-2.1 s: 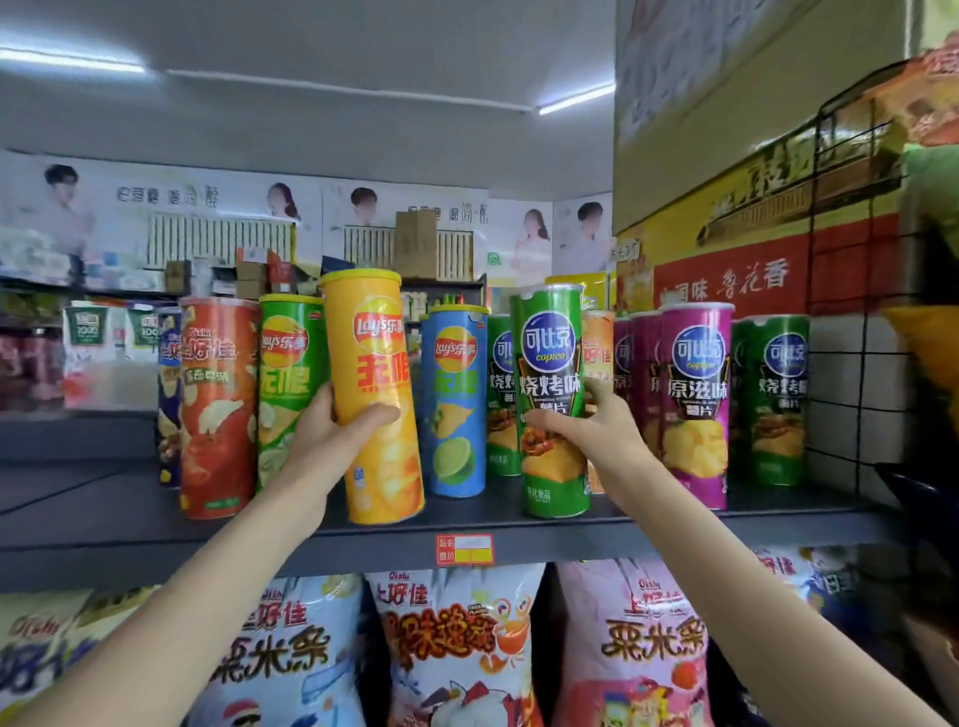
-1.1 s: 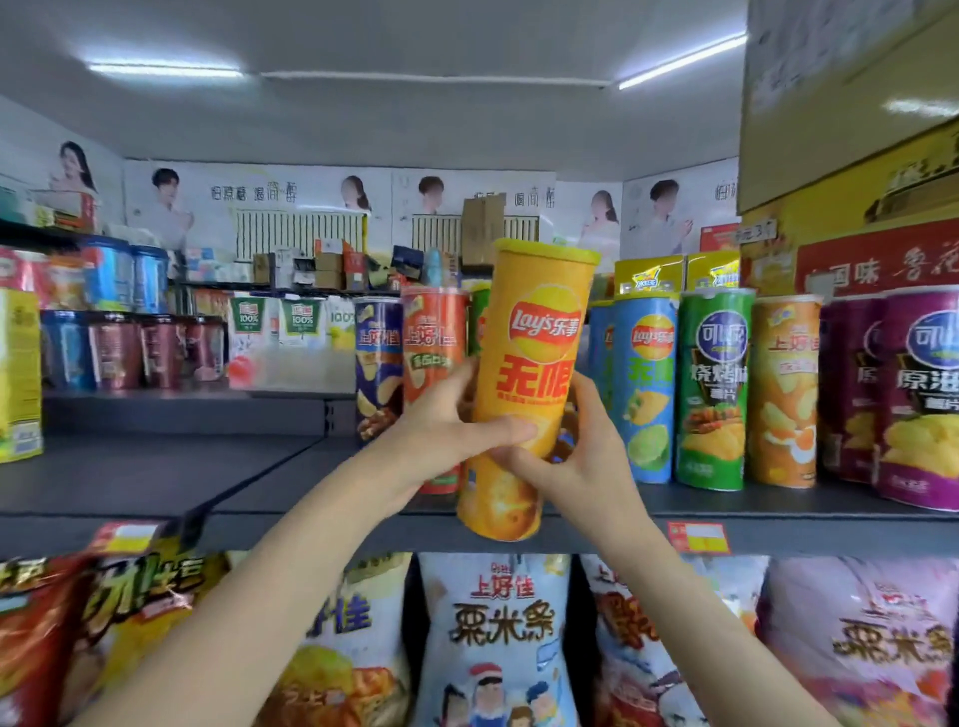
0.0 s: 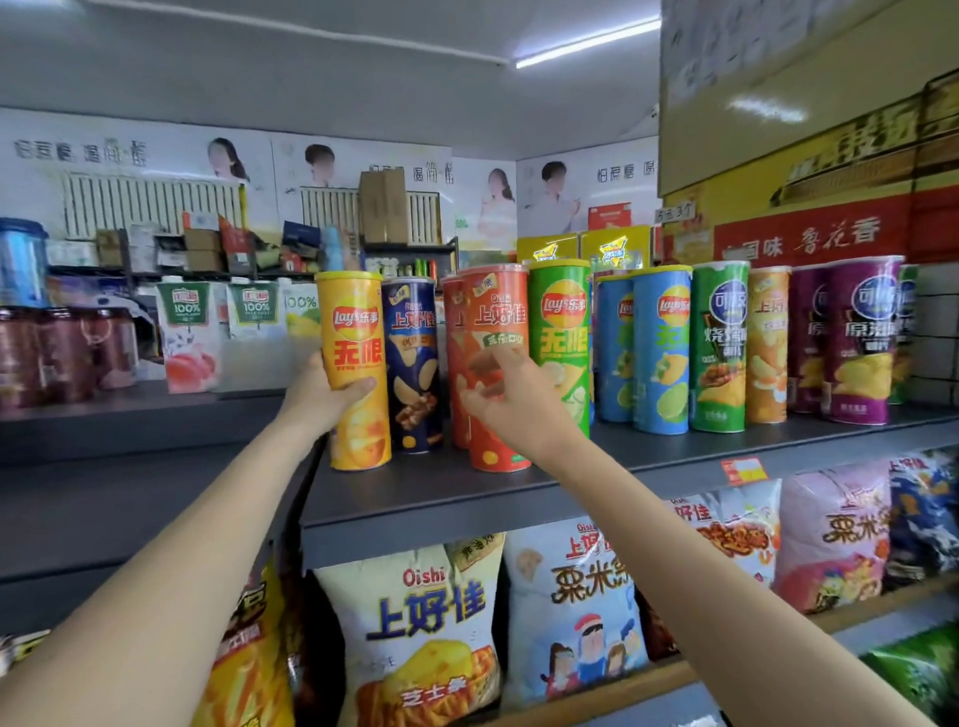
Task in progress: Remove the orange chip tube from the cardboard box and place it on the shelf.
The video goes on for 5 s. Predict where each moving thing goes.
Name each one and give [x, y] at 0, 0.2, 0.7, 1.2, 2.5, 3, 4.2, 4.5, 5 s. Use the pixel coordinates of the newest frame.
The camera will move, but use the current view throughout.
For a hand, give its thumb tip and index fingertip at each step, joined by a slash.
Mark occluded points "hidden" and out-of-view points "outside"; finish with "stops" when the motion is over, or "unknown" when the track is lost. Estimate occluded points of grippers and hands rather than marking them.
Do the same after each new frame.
dark blue Lay's chip tube: hidden hidden outside outside outside outside outside [525, 610] [293, 415]
dark blue Lay's chip tube: hidden hidden outside outside outside outside outside [839, 591] [466, 362]
left hand: [377, 377]/[346, 352] [372, 383]/[344, 352] [678, 578]/[678, 533] outside outside outside outside [635, 667]/[548, 605] [346, 414]/[288, 379]
right hand: [461, 386]/[466, 367] [454, 398]/[453, 373] [708, 504]/[694, 477] outside outside outside outside [710, 425]/[781, 357] [397, 235]/[441, 190]

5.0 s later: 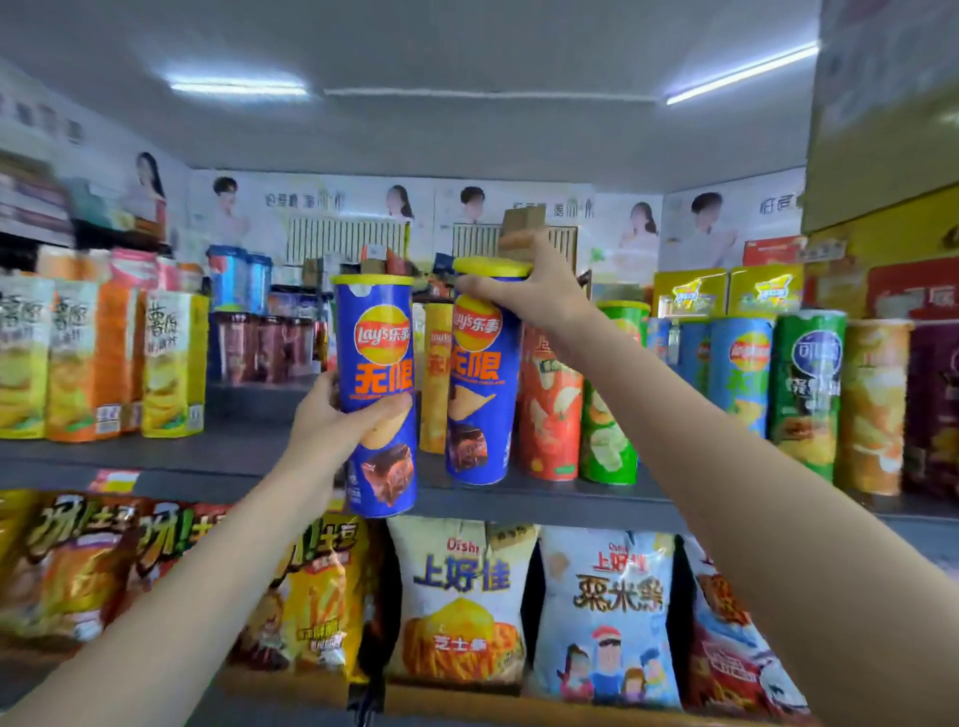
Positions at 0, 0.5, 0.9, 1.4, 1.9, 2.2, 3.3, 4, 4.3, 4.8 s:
dark blue Lay's chip tube: [378, 396] [361, 374] [359, 383] [363, 395] [383, 393] [401, 374] hidden hidden hidden hidden
dark blue Lay's chip tube: [485, 372] [434, 369] [379, 376] [371, 372] [383, 374] hidden hidden hidden hidden hidden
left hand: [407, 399]/[377, 371] [361, 367]/[344, 348] [342, 367]/[330, 352] [334, 372]/[326, 356] [346, 374]/[338, 355] [363, 370]/[346, 350] outside outside outside outside
right hand: [453, 280]/[495, 248] [415, 286]/[458, 267] [371, 301]/[406, 289] [357, 316]/[390, 298] [393, 314]/[394, 293] [424, 333]/[420, 317] outside outside outside outside

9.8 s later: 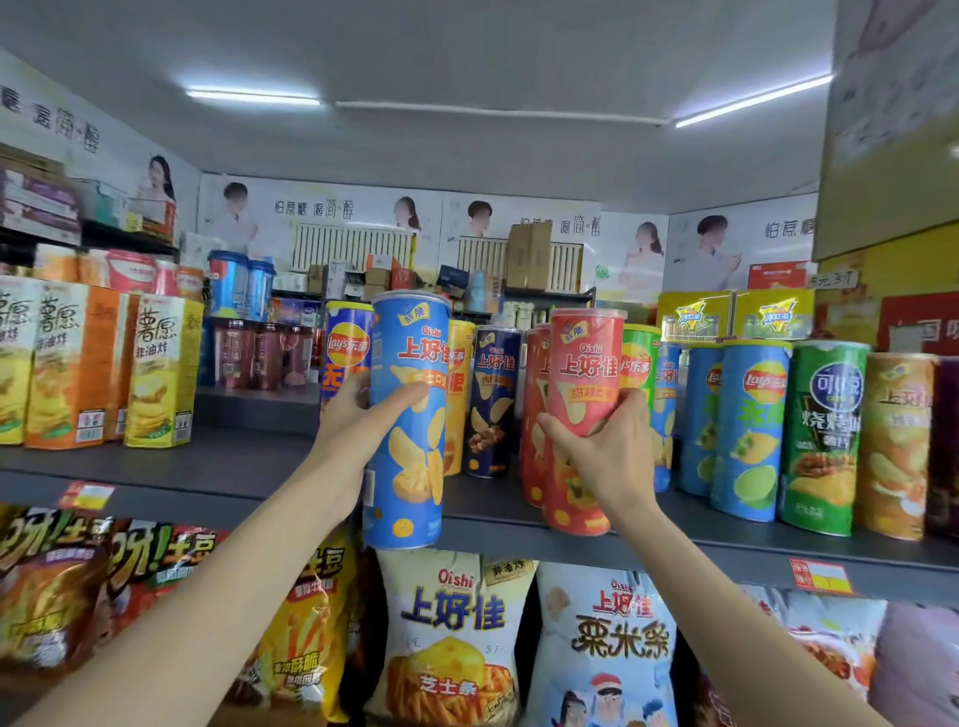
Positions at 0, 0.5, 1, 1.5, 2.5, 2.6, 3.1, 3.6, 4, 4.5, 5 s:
light blue Oishi chip tube: [406, 421] [427, 414] [443, 415] [451, 396] [686, 425] [675, 423] [669, 462] stops
pink Oishi chip tube: [581, 421] [551, 421] stops
left hand: [425, 382]/[409, 368] [443, 380]/[430, 365] [457, 384]/[449, 367] [459, 366]/[456, 352] [661, 473]/[667, 447] [654, 483]/[660, 454] [824, 681]/[838, 665] outside outside outside outside
right hand: [539, 415]/[605, 399] [513, 410]/[581, 403] [516, 408]/[579, 402] [428, 439]/[471, 389] [661, 436]/[708, 428] [648, 436]/[696, 425] [876, 592]/[862, 571] outside outside outside outside

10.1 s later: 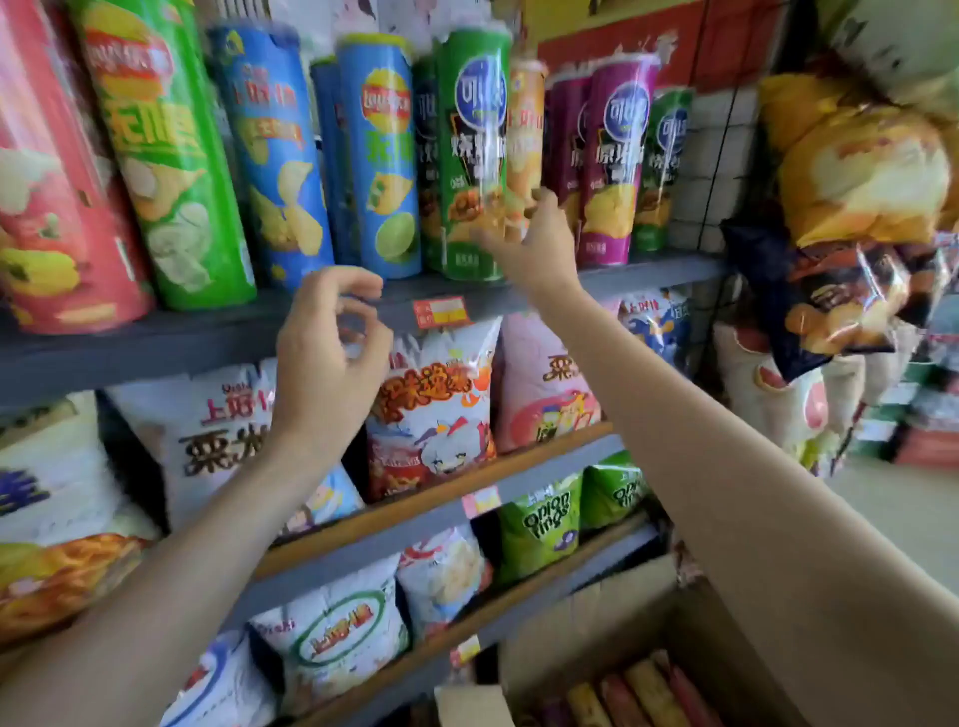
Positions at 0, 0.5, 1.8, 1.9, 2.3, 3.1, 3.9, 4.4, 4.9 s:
orange Oishi chip tube: [656, 694] [656, 694] [656, 694] [678, 695] [657, 673] [632, 689] outside outside outside
pink and black Lay's chip tube: [691, 693] [691, 693] [691, 693] [691, 693] [691, 693] outside [502, 643] [206, 339] outside
left hand: [379, 320]/[386, 285] [569, 671]/[574, 641] outside outside outside/[606, 710] outside outside/[433, 657] outside outside
right hand: [470, 230]/[527, 195] [657, 604]/[657, 596] outside/[672, 701] outside/[674, 698] outside/[617, 704] outside [504, 695]/[469, 632] [219, 477]/[187, 323] outside

